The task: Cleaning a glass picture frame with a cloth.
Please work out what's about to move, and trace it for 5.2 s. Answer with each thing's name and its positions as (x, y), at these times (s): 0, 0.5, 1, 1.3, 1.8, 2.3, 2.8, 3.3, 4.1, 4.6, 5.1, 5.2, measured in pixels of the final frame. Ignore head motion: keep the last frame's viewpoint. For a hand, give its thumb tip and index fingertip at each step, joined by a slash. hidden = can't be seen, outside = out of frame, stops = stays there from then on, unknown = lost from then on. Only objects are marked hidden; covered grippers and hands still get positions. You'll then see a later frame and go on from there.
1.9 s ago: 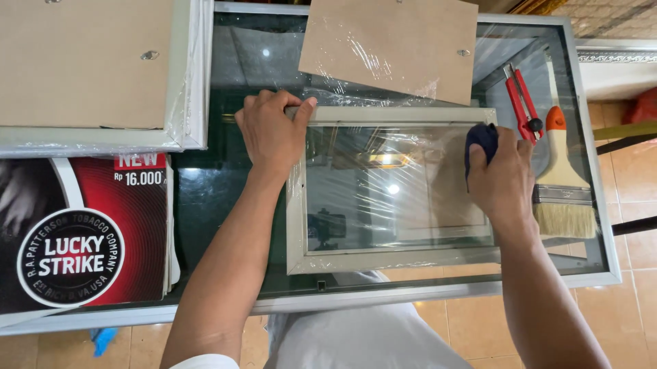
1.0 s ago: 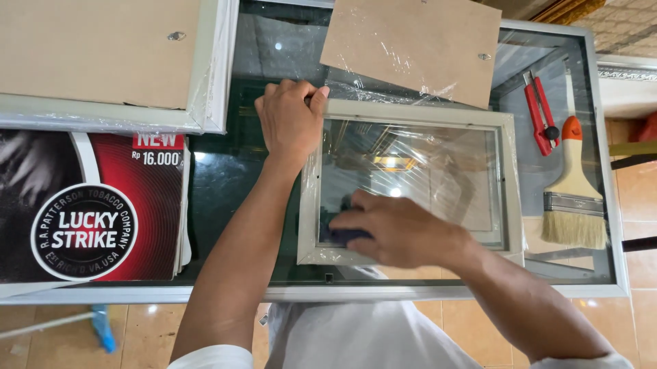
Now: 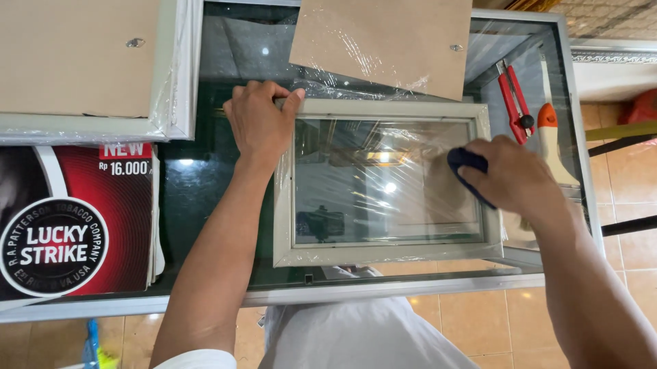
dark blue cloth: (468, 167) (391, 215) (464, 166) (353, 159) (459, 139) (313, 161) (319, 150) (444, 141) (470, 142) (469, 142) (462, 180) (467, 212)
left hand: (301, 95)/(288, 106) (302, 92)/(290, 102) (300, 94)/(290, 103) (301, 94)/(290, 102) (302, 95)/(290, 104) (296, 91)/(287, 105) (294, 88)/(285, 103) (303, 98)/(288, 102) (299, 103)/(293, 101) (303, 107)/(293, 100) (309, 110)/(290, 102) (309, 110)/(290, 102)
right hand: (466, 172)/(467, 156) (403, 238)/(385, 220) (455, 165)/(475, 145) (350, 172)/(367, 149) (452, 140)/(475, 132) (312, 175)/(304, 153) (318, 163)/(313, 141) (443, 144)/(445, 125) (465, 143)/(476, 128) (464, 142)/(476, 127) (462, 186)/(464, 170) (467, 218)/(466, 203)

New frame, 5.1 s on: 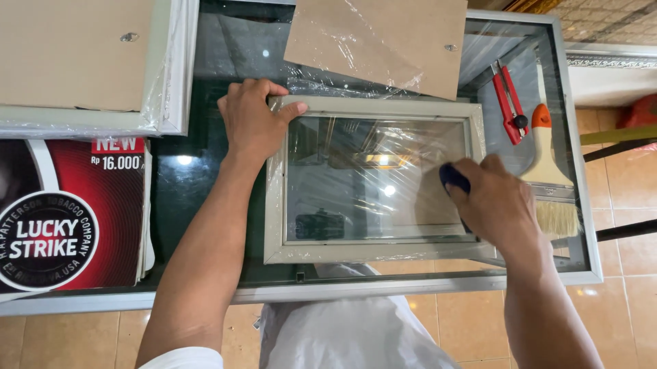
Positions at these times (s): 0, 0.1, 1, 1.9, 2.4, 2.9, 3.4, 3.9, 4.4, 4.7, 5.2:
dark blue cloth: (455, 181) (459, 213) (466, 107) (540, 64) stops
left hand: (305, 109)/(286, 101) (304, 109)/(285, 101) (305, 110)/(286, 101) (287, 91)/(276, 80) (316, 58)/(302, 38) (322, 61)/(311, 28) (302, 45)/outside (312, 50)/(286, 13) (326, 58)/(320, 30) (374, 68)/(374, 54) (426, 83)/(422, 48)
right hand: (454, 187)/(456, 172) (458, 219)/(458, 204) (459, 108)/(486, 79) (436, 108)/(442, 93) (434, 111)/(445, 86) (446, 101)/(438, 94) stops

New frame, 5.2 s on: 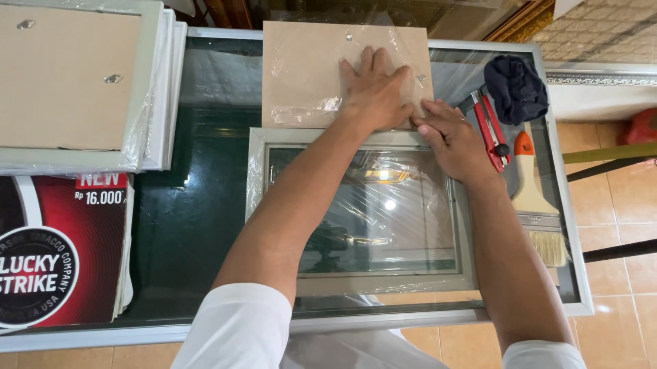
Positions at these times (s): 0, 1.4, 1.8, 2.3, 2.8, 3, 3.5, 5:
left hand: (406, 108)/(400, 74) (274, 127)/(270, 103) (274, 127)/(262, 100) (275, 126)/(255, 91) (273, 126)/(261, 99) (272, 127)/(252, 83) (267, 120)/(260, 93) (312, 129)/(293, 100)
right hand: (421, 130)/(415, 120) (416, 131)/(415, 113) (417, 132)/(416, 114) (416, 131)/(414, 113) (417, 131)/(415, 112) (417, 133)/(419, 110) (412, 136)/(418, 112) (386, 140)/(396, 116)

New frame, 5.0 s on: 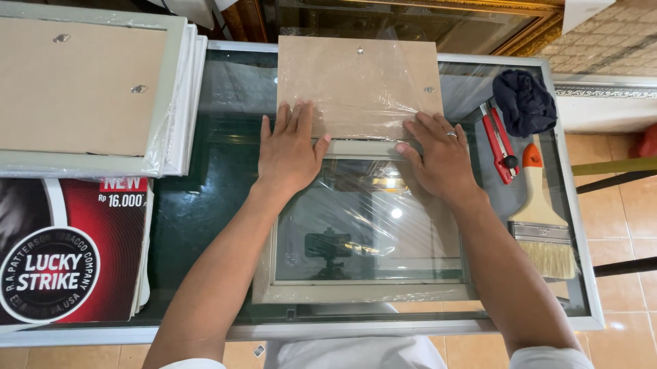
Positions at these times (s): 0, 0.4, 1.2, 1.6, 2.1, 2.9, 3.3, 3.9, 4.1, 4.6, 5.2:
dark blue cloth: (525, 103) (525, 103) (525, 103) (525, 103) (525, 103) (525, 103) (525, 103) (519, 85) (518, 83) (438, 178) (377, 178)
left hand: (327, 135)/(309, 108) (326, 136)/(312, 114) (327, 137)/(309, 110) (328, 137)/(307, 113) (330, 138)/(310, 103) (329, 136)/(306, 100) (329, 135)/(307, 98) (279, 140)/(271, 140) (283, 139)/(269, 141) (283, 142)/(271, 142) (280, 143)/(275, 143)
right hand: (397, 148)/(406, 125) (401, 144)/(407, 125) (402, 141)/(406, 124) (402, 141)/(406, 124) (401, 142)/(408, 124) (400, 144)/(421, 110) (400, 146)/(416, 120) (505, 98)/(535, 72) (513, 94)/(538, 79) (439, 184)/(460, 166) (382, 185)/(394, 163)

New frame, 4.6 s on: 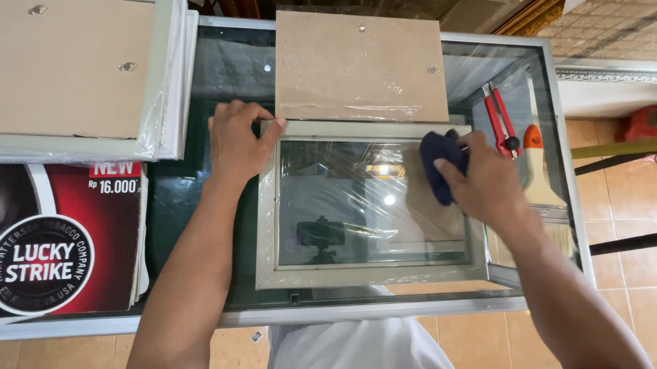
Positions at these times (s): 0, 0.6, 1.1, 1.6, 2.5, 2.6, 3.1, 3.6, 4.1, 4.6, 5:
dark blue cloth: (441, 162) (380, 161) (286, 156) (439, 200) (299, 169) (282, 156) (411, 218) (289, 221) (313, 184) (441, 159) (286, 151)
right hand: (442, 168)/(462, 150) (384, 170)/(395, 147) (301, 174)/(294, 143) (432, 210)/(457, 190) (306, 181)/(307, 155) (296, 165)/(288, 143) (409, 235)/(409, 201) (294, 236)/(292, 201) (313, 203)/(323, 170) (438, 167)/(456, 153) (295, 162)/(284, 141)

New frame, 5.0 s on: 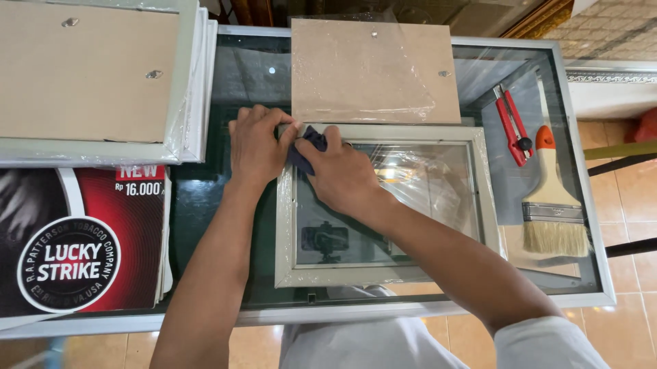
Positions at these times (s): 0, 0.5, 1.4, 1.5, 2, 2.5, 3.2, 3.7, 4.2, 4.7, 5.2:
dark blue cloth: (306, 151) (310, 254) (460, 165) (455, 175) (429, 240) (418, 221) (399, 195) (310, 189) (361, 170) (312, 224) (327, 161)
right hand: (313, 161)/(303, 141) (333, 272)/(306, 252) (466, 167)/(459, 149) (459, 182)/(455, 163) (444, 266)/(419, 230) (413, 233)/(403, 204) (392, 198)/(395, 172) (312, 211)/(313, 178) (365, 190)/(376, 170) (332, 245)/(309, 218) (336, 170)/(329, 157)

